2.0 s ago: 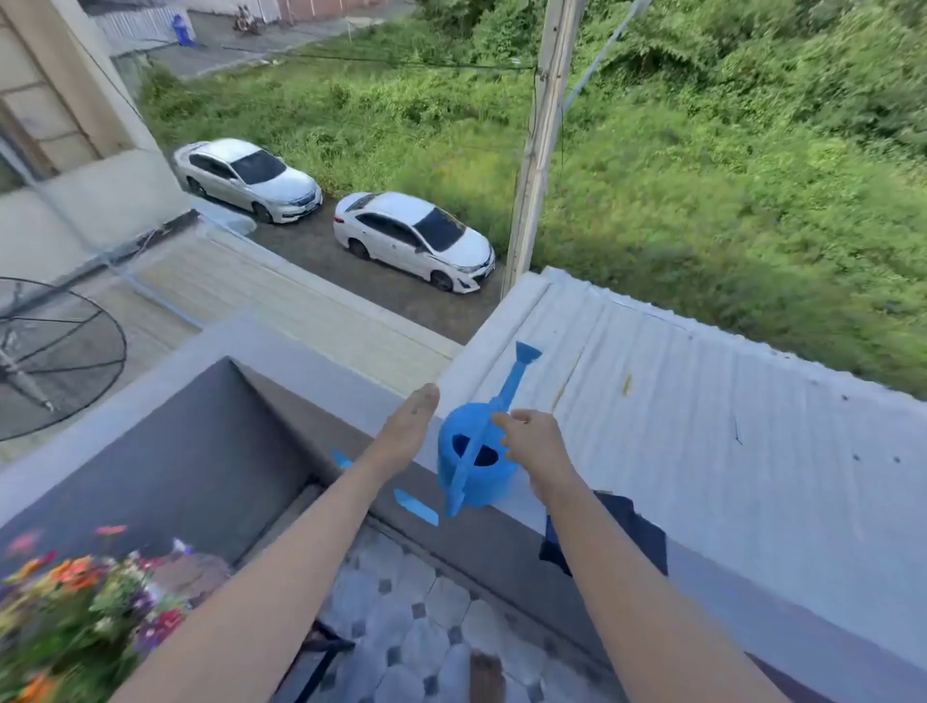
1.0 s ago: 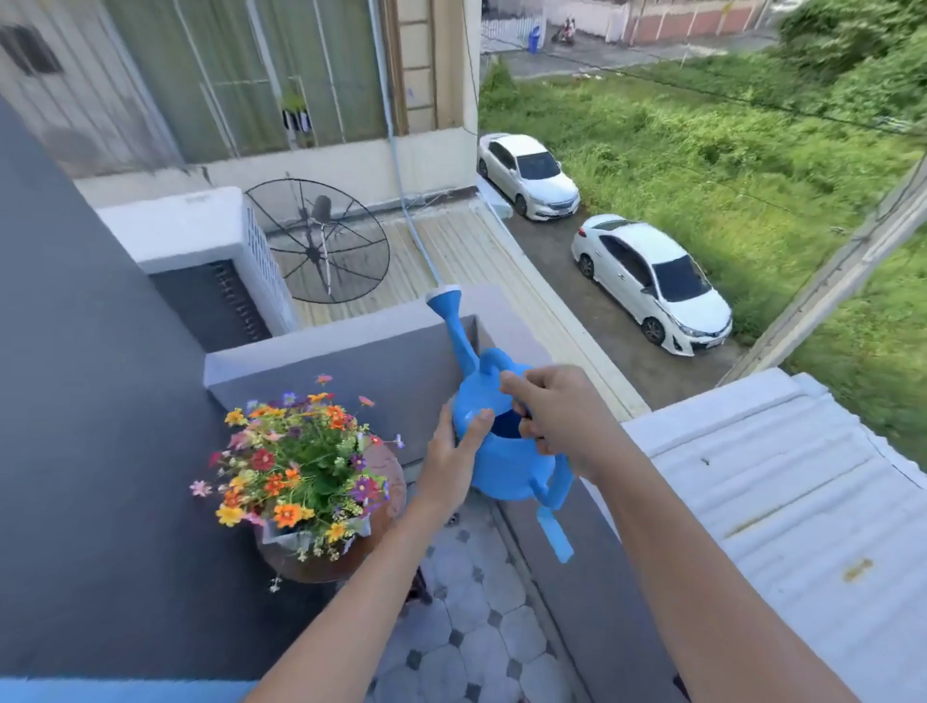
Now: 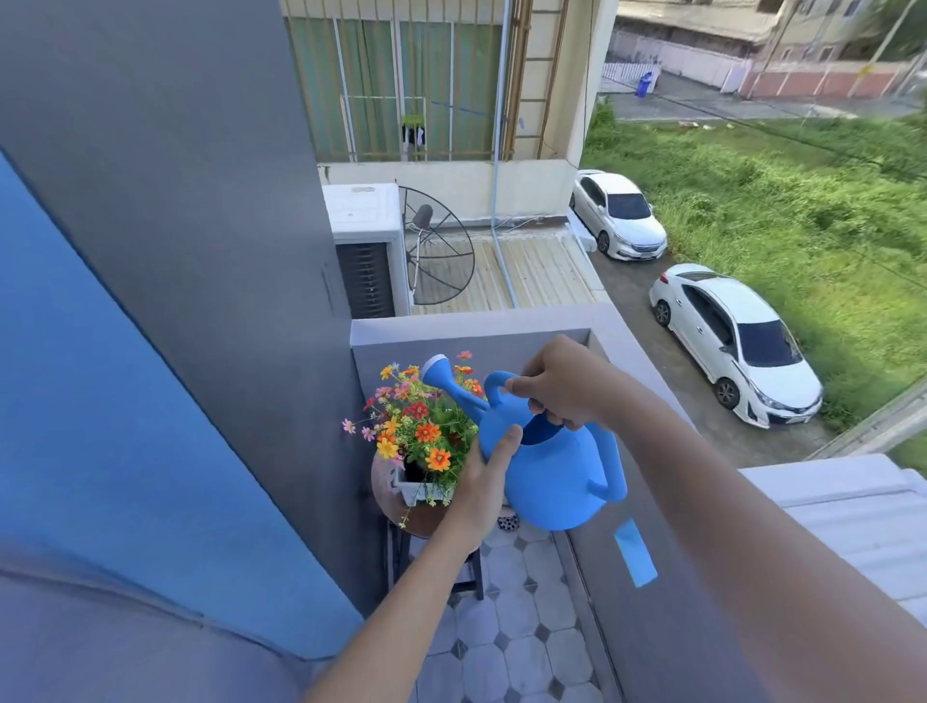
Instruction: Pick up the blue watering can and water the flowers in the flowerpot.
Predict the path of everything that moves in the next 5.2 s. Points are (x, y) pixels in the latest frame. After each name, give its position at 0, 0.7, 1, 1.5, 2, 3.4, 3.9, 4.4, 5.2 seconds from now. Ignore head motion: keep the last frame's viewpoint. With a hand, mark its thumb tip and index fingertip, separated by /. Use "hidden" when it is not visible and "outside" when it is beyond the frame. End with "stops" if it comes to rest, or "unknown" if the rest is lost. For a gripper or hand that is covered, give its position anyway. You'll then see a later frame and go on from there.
blue watering can: (543, 461) (530, 441) (563, 442) (557, 478) (500, 487) (551, 475) (566, 452) (503, 445) (599, 448)
left hand: (514, 426)/(514, 413) (501, 405)/(501, 399) (534, 404)/(533, 402) (527, 434)/(531, 427) (472, 448)/(477, 438) (524, 430)/(526, 424) (542, 406)/(543, 406) (475, 407)/(477, 400) (595, 404)/(584, 411)
right hand: (512, 381)/(535, 403) (497, 366)/(512, 377) (531, 365)/(550, 380) (528, 397)/(545, 413) (463, 405)/(484, 418) (524, 388)/(539, 410) (541, 365)/(557, 392) (471, 361)/(487, 383) (614, 372)/(611, 393)

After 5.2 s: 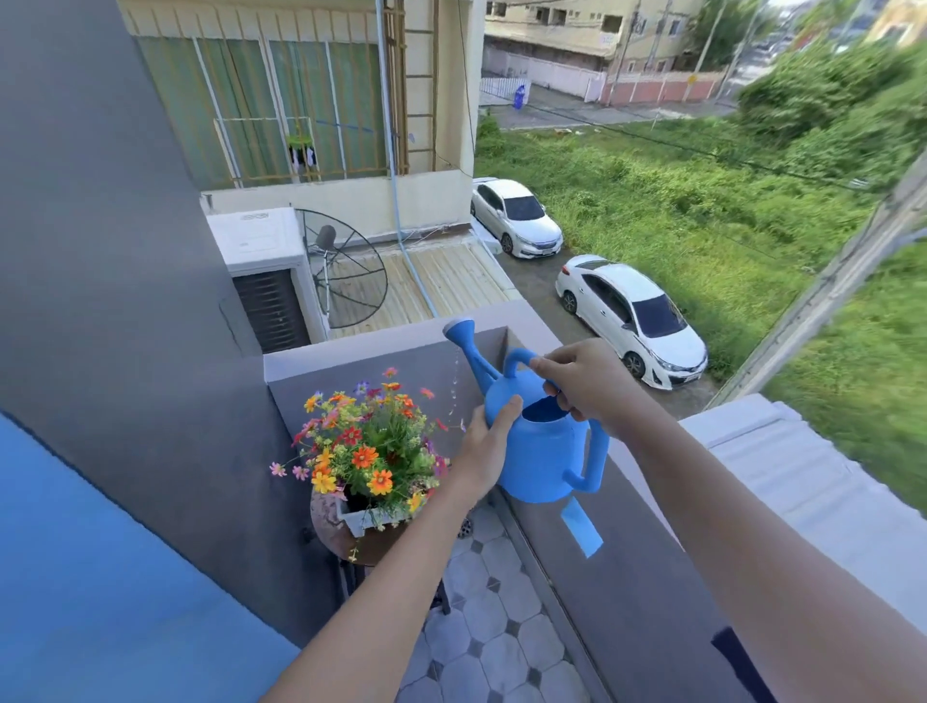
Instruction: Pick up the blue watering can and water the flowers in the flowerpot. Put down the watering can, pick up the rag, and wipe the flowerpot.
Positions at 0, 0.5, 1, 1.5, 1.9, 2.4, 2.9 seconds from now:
blue watering can: (535, 436) (682, 461) (728, 499) (721, 500) stops
dark blue rag: (740, 662) (740, 662) (740, 662) (740, 662) (740, 662) (740, 662) (769, 685)
left hand: (524, 396)/(516, 404) (686, 429)/(666, 431) (711, 470)/(702, 474) (704, 465)/(708, 481) (708, 465)/(701, 476) (878, 552)/(871, 538) (832, 666)/(780, 608)
right hand: (536, 363)/(537, 383) (729, 413)/(711, 421) (761, 465)/(749, 465) (748, 475)/(743, 471) (759, 482)/(740, 481) (880, 640)/(871, 624) (837, 676)/(859, 638)

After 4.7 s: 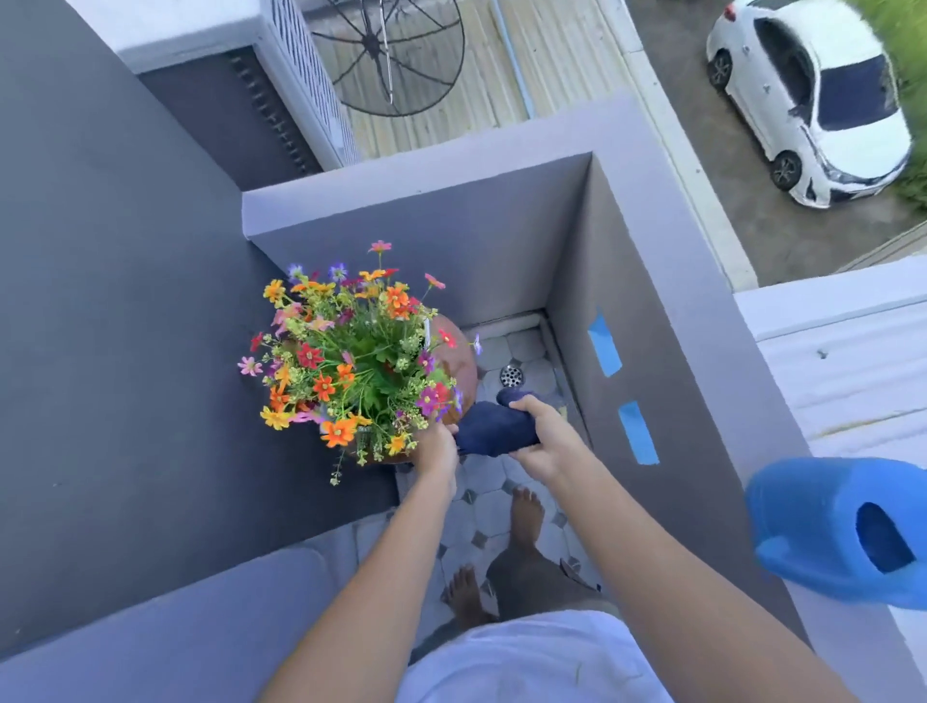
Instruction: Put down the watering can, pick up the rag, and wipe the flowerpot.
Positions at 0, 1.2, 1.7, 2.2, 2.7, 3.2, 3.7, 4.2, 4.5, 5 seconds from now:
white flowerpot with colorful flowers: (362, 374) (286, 311) (127, 251) (260, 184) (280, 177) (250, 91) (282, 98) (308, 116) (303, 120) (325, 145)
dark blue rag: (495, 426) (456, 323) (359, 407) (444, 357) (509, 225) (462, 301) (484, 224) (515, 250) (461, 302) (550, 198)
left hand: (436, 418)/(451, 424) (305, 414)/(294, 435) (228, 398)/(180, 439) (337, 357)/(326, 379) (355, 333)/(346, 352) (305, 280)/(278, 290) (351, 284)/(343, 295) (359, 276)/(357, 283) (354, 275)/(361, 285) (366, 295)/(372, 307)
right hand: (508, 408)/(505, 407) (435, 336)/(452, 329) (348, 470)/(338, 500) (426, 396)/(417, 391) (482, 273)/(486, 261) (453, 339)/(446, 334) (454, 255)/(445, 237) (480, 280)/(486, 254) (442, 317)/(441, 315) (545, 164)/(574, 160)

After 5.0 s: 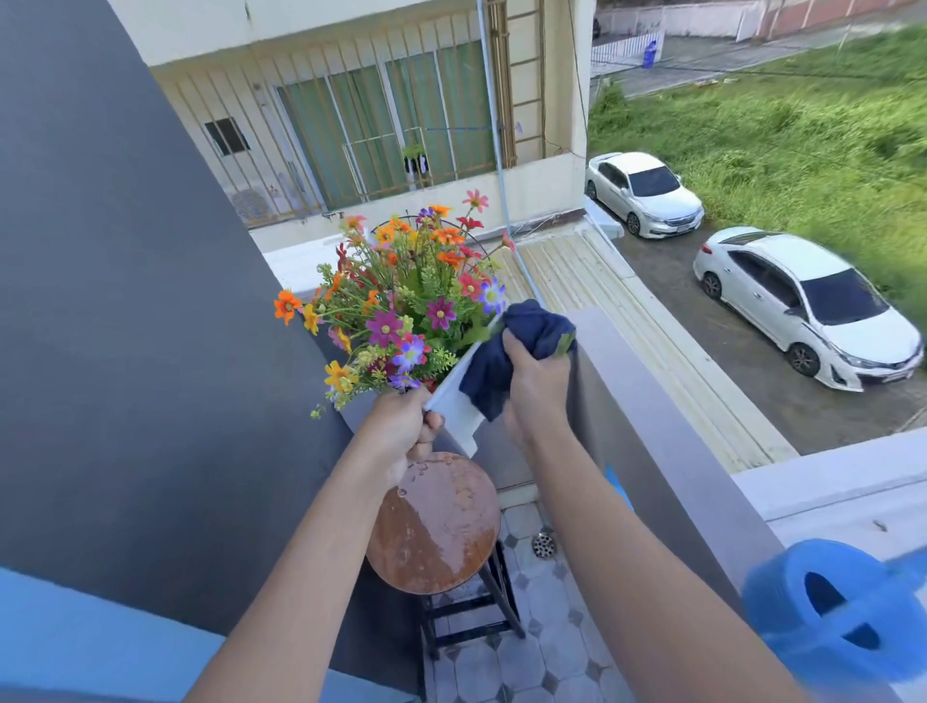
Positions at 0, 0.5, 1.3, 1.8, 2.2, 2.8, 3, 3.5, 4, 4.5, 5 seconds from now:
white flowerpot with colorful flowers: (410, 330) (402, 316) (423, 335) (431, 338) (436, 328) (399, 335) (402, 322) (411, 313) (414, 302) (400, 295) (413, 312)
dark blue rag: (511, 349) (510, 380) (526, 354) (529, 400) (491, 427) (464, 421) (468, 409) (518, 332) (488, 421) (485, 358) (518, 374)
left hand: (421, 399)/(424, 403) (416, 391)/(405, 388) (410, 414)/(400, 417) (376, 403)/(355, 407) (430, 400)/(403, 418) (409, 397)/(426, 412) (404, 388)/(412, 401) (418, 382)/(422, 394) (406, 364)/(412, 371) (416, 366)/(425, 377) (414, 375)/(420, 383)
right hand: (508, 335)/(520, 333) (488, 399)/(492, 397) (517, 323)/(520, 325) (493, 363)/(511, 366) (483, 373)/(522, 380) (449, 391)/(473, 410) (462, 396)/(474, 404) (513, 313)/(521, 323) (482, 412)/(486, 418) (484, 333)/(491, 339) (519, 360)/(528, 360)

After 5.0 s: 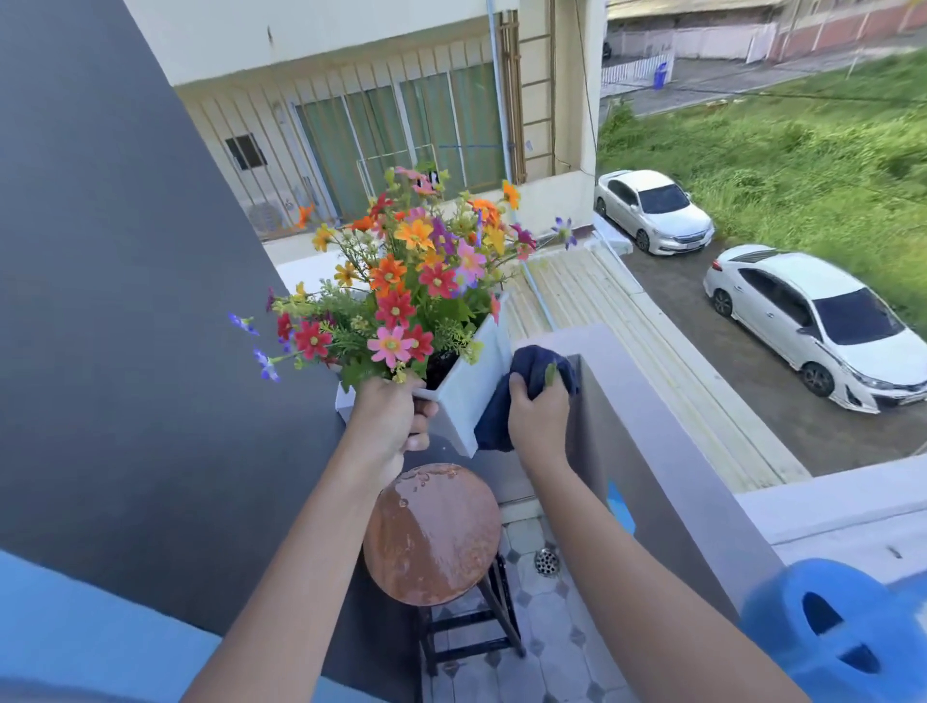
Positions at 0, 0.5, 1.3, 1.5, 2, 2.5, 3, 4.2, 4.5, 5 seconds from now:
white flowerpot with colorful flowers: (414, 325) (411, 325) (416, 321) (423, 323) (415, 324) (423, 331) (399, 337) (386, 305) (386, 312) (380, 311)
dark blue rag: (517, 387) (501, 356) (519, 354) (523, 384) (505, 409) (484, 423) (479, 401) (469, 375) (505, 329) (469, 381)
left hand: (414, 386)/(420, 393) (422, 388)/(425, 397) (377, 376)/(376, 387) (363, 377)/(358, 386) (337, 339)/(335, 360) (427, 374)/(412, 385) (405, 383)/(412, 391) (393, 365)/(395, 383) (381, 370)/(396, 387) (377, 373)/(387, 387)
right hand: (518, 374)/(527, 373) (503, 333)/(506, 332) (510, 310)/(517, 317) (487, 319)/(494, 323) (468, 342)/(502, 349) (465, 362)/(488, 362) (469, 348)/(472, 363) (451, 380)/(466, 396) (497, 324)/(501, 326) (458, 398)/(465, 408)

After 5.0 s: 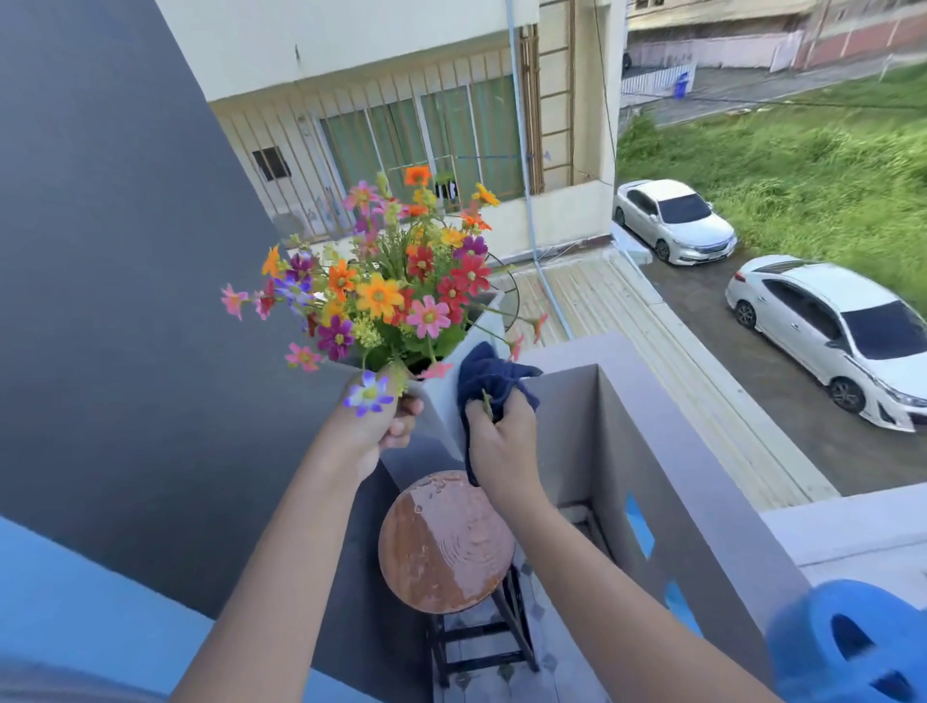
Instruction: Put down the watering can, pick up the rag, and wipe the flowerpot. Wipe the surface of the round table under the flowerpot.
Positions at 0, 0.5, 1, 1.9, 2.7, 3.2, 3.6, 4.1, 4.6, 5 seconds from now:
white flowerpot with colorful flowers: (403, 316) (425, 344) (445, 335) (398, 331) (382, 338) (363, 375) (364, 382) (358, 382) stops
dark blue rag: (488, 386) (550, 412) (522, 436) (470, 410) (450, 441) (398, 503) (390, 514) (479, 482) (443, 489) (402, 542)
left hand: (398, 376)/(408, 390) (389, 396)/(387, 414) (350, 365)/(360, 356) (395, 404)/(429, 402) (379, 399)/(389, 391) (364, 424)/(369, 417) (365, 430)/(369, 424) stops
right hand: (478, 403)/(485, 413) (504, 343)/(523, 355) (506, 367)/(523, 363) (451, 400)/(462, 413) (454, 421)/(454, 421) (393, 496)/(402, 504) (385, 536)/(391, 534) (484, 507)/(487, 505) (435, 520)/(436, 514) (409, 577)/(405, 571)

